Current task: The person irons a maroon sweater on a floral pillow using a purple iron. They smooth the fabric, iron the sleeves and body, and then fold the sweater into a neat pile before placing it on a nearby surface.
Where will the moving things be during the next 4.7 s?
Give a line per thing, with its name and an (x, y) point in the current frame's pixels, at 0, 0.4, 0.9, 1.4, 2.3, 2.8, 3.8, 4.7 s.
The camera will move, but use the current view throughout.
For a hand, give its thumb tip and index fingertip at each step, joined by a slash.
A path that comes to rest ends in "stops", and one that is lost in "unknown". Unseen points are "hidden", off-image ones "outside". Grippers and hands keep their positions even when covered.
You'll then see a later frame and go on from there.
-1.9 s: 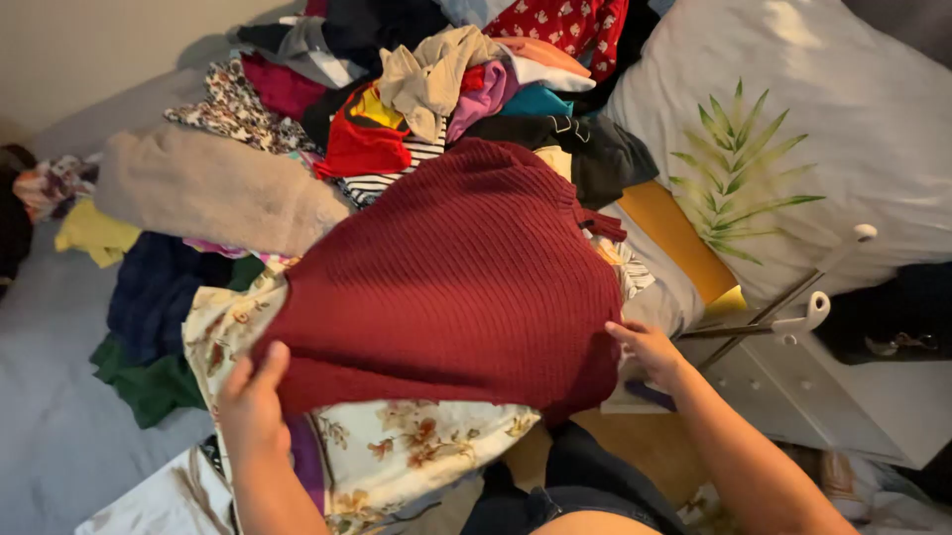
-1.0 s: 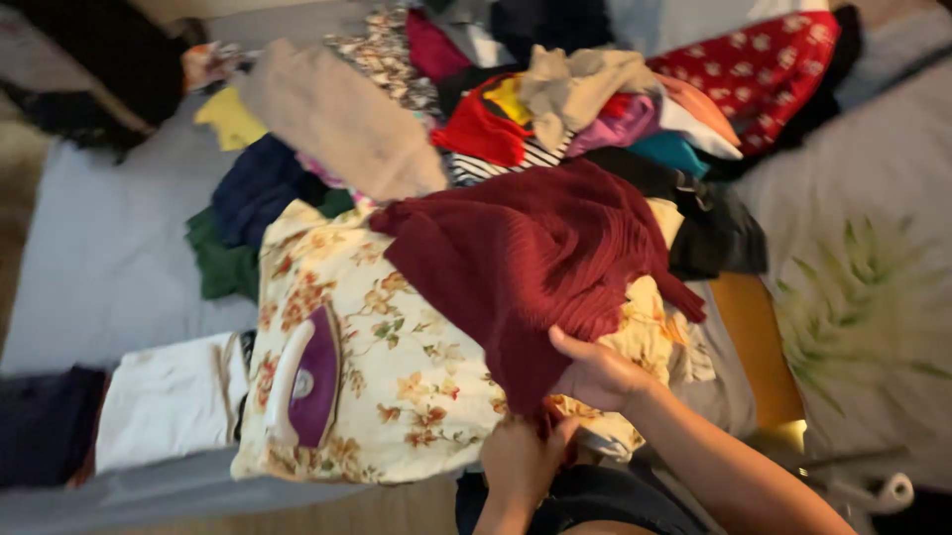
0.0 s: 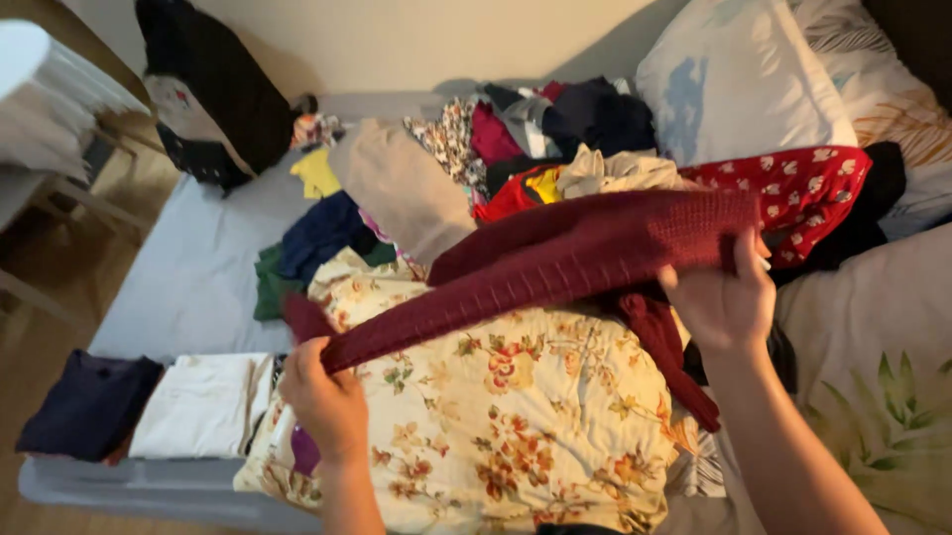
maroon ribbed sweater: (580, 245) (622, 323) (626, 314) (634, 309) (635, 306) (632, 308) (634, 340) (638, 358)
left hand: (340, 364)/(320, 342) (371, 464)/(360, 427) (358, 442)/(356, 429) (370, 407)/(355, 397) (368, 373)/(367, 389) (366, 443)/(341, 450) (406, 415)/(400, 411) (386, 410)/(391, 396)
right hand: (756, 229)/(710, 201) (696, 421)/(709, 411) (596, 350)/(589, 337) (572, 402)/(569, 378) (611, 383)/(583, 367) (615, 402)/(570, 386) (485, 451)/(478, 430) (477, 464)/(477, 446)

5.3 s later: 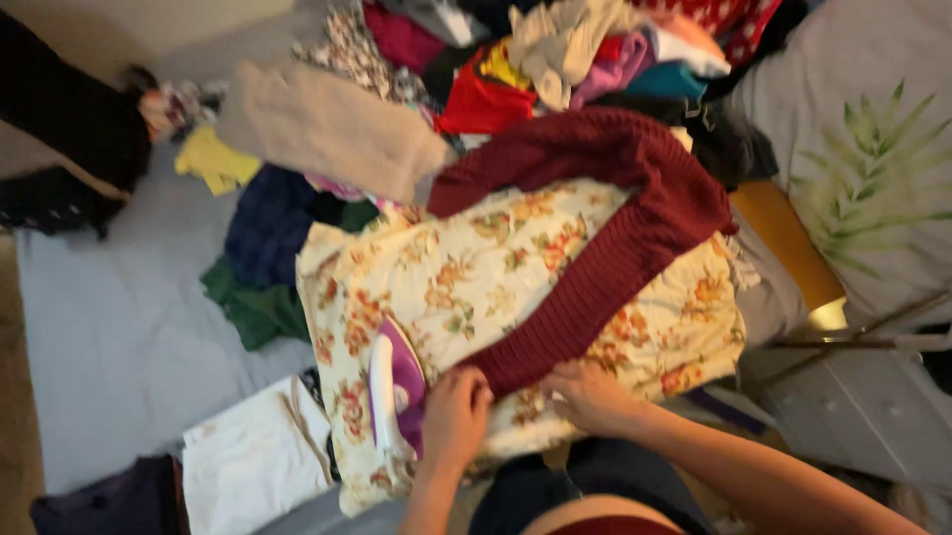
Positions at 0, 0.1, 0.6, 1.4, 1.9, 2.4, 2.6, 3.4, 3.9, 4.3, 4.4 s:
purple and white iron: (397, 391) (397, 391) (397, 391) (388, 325) (422, 366) (526, 315) (517, 289) (623, 258) (441, 385) (379, 372) (391, 358)
left hand: (486, 392)/(479, 379) (501, 410)/(495, 406) (511, 414)/(504, 411) (408, 338)/(376, 306) (433, 364)/(412, 341) (548, 335)/(540, 301) (521, 285)/(502, 262) (616, 272)/(597, 246) (430, 375)/(398, 364) (379, 358)/(350, 342) (392, 340)/(364, 320)
right hand: (553, 406)/(549, 396) (550, 417)/(551, 413) (572, 423)/(571, 419) (549, 353)/(552, 346) (570, 345)/(566, 330) (607, 308)/(599, 285) (638, 284)/(631, 264) (655, 274)/(657, 258) (634, 268)/(643, 257) (614, 280)/(622, 303) (619, 276)/(617, 283)

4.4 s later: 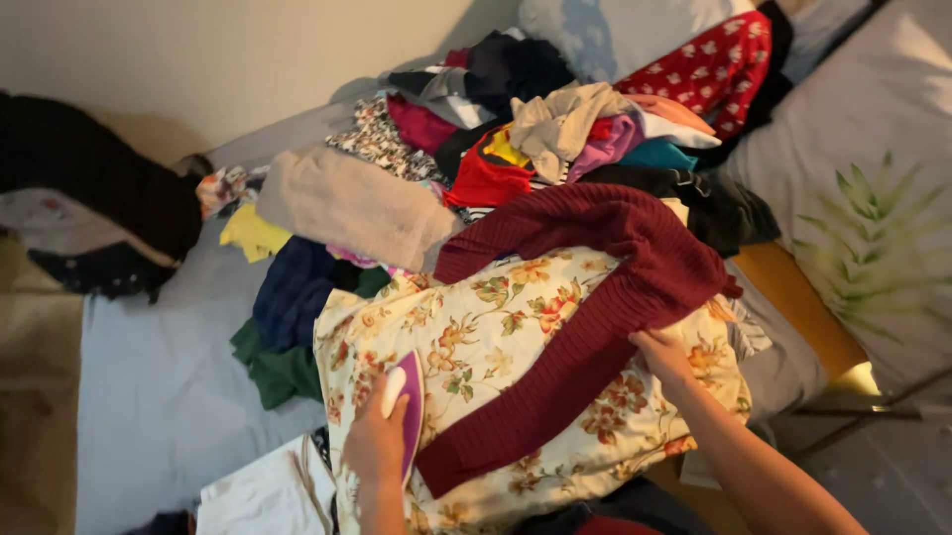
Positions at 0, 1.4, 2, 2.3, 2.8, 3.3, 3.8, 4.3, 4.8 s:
maroon ribbed sweater: (647, 265) (606, 223) (586, 231) (567, 268) (554, 271) (559, 262) (557, 264) (563, 265) (576, 264)
purple and white iron: (397, 413) (480, 321) (480, 321) (480, 321) (434, 346) (539, 319) (505, 281) (539, 303) (546, 274)
left hand: (405, 397)/(380, 376) (435, 223)/(442, 216) (464, 368)/(478, 348) (471, 390)/(478, 378) (412, 363)/(385, 335) (516, 336)/(513, 305) (487, 308)/(466, 277) (520, 320)/(506, 293) (542, 298)/(524, 268)
right hand: (633, 334)/(632, 342) (763, 140)/(727, 125) (748, 320)/(753, 313) (702, 384)/(719, 365) (705, 328)/(704, 339) (688, 373)/(704, 357) (695, 367)/(709, 361) (775, 427)/(765, 431) (728, 362)/(750, 348)

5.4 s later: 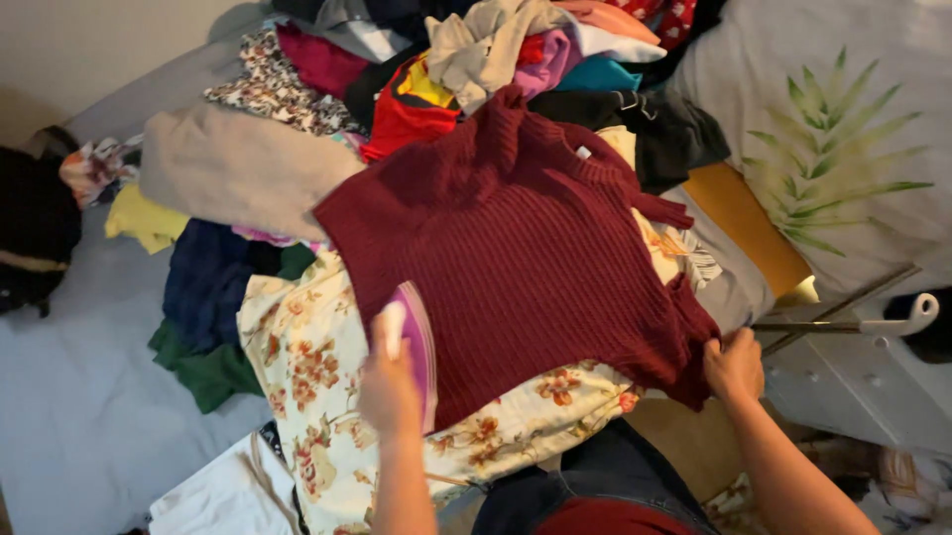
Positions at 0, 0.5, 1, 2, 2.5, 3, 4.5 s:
maroon ribbed sweater: (503, 260) (495, 257) (504, 250) (505, 317) (513, 304) stops
purple and white iron: (406, 354) (334, 403) (334, 403) (340, 418) (399, 381) (389, 403) (421, 249)
left hand: (406, 341)/(380, 317) (422, 380)/(393, 338) (441, 406)/(471, 365) (352, 405)/(311, 372) (412, 353)/(374, 332) (402, 396)/(375, 380) (427, 271)/(400, 268)
right hand: (710, 337)/(728, 338) (634, 306)/(649, 306) (673, 292)/(681, 298) (648, 324)/(670, 306) (638, 296)/(650, 288) (652, 283)/(649, 271) (592, 203)/(610, 198)

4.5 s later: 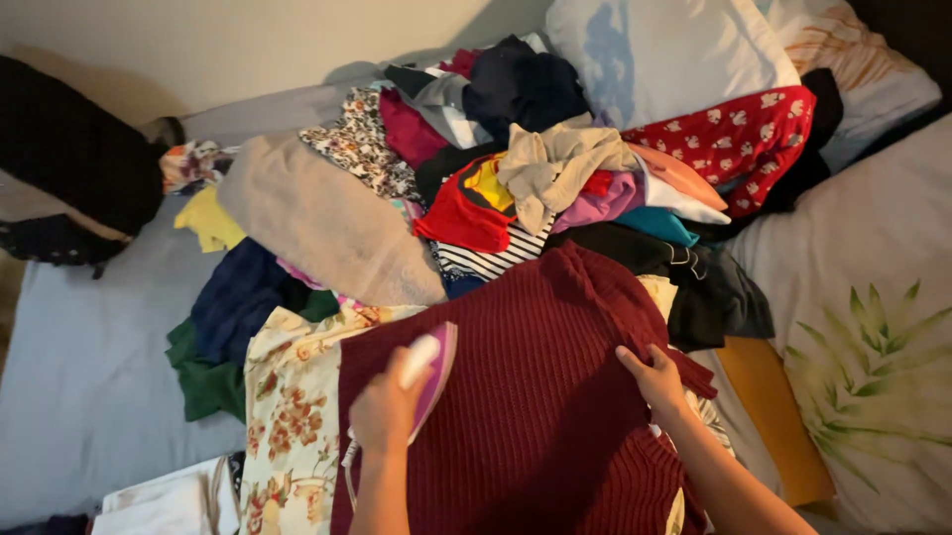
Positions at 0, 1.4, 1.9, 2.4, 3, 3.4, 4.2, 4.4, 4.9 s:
maroon ribbed sweater: (513, 401) (509, 409) (498, 427) (513, 437) (535, 504) (557, 191) (510, 395) (511, 392) (523, 396)
purple and white iron: (416, 379) (286, 384) (239, 505) stops
left hand: (429, 370)/(404, 356) (306, 381)/(276, 375) (343, 431)/(318, 417) (335, 465)/(348, 422) (278, 395)/(299, 386) (68, 319)/(100, 272) (331, 474)/(324, 481) (362, 469)/(331, 457) (419, 483)/(403, 436)
right hand: (621, 350)/(643, 346) (678, 347)/(672, 341) (692, 437)/(683, 438) (710, 499)/(725, 495) (803, 426)/(777, 400) outside (759, 502)/(777, 514) (721, 506)/(743, 492) (586, 485)/(594, 440)

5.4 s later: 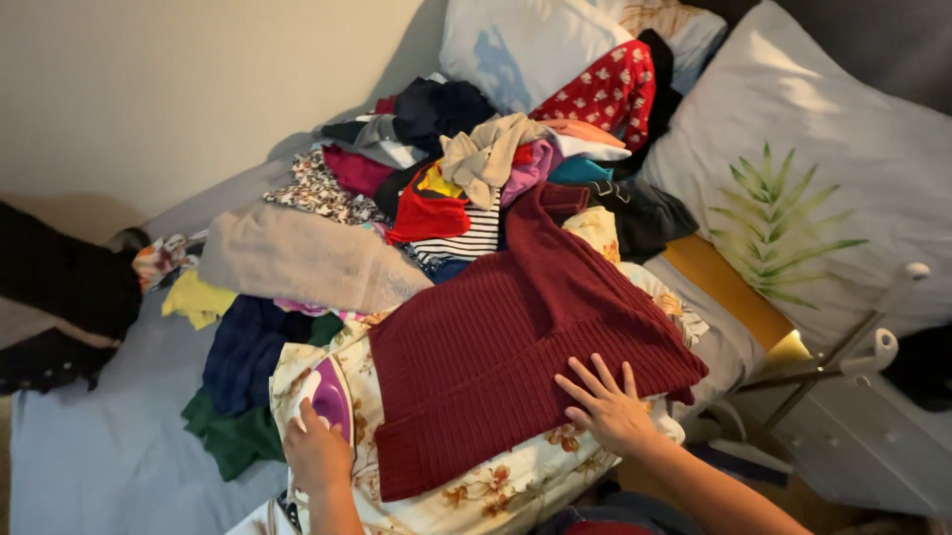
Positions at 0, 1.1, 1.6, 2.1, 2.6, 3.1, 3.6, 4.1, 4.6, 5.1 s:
maroon ribbed sweater: (513, 354) (513, 354) (513, 354) (513, 354) (513, 354) (513, 354) (513, 354) (504, 353) (510, 333) (506, 362)
purple and white iron: (320, 404) (525, 377) (382, 405) (561, 365) (405, 454) (341, 432) (322, 433) stops
left hand: (339, 425)/(302, 398) (544, 396)/(534, 356) (395, 400)/(369, 380) (563, 379)/(572, 347) (407, 444)/(380, 424) (342, 417)/(315, 404) (372, 391)/(347, 373) (514, 374)/(488, 352) (489, 347)/(466, 339) (352, 443)/(380, 410)
right hand: (572, 408)/(564, 372) (582, 397)/(582, 353) (590, 395)/(587, 356) (617, 380)/(626, 345) (571, 407)/(570, 360) (575, 406)/(571, 360) (555, 296)/(556, 288) (529, 234)/(536, 220) (478, 233)/(481, 230) (592, 356)/(553, 327)

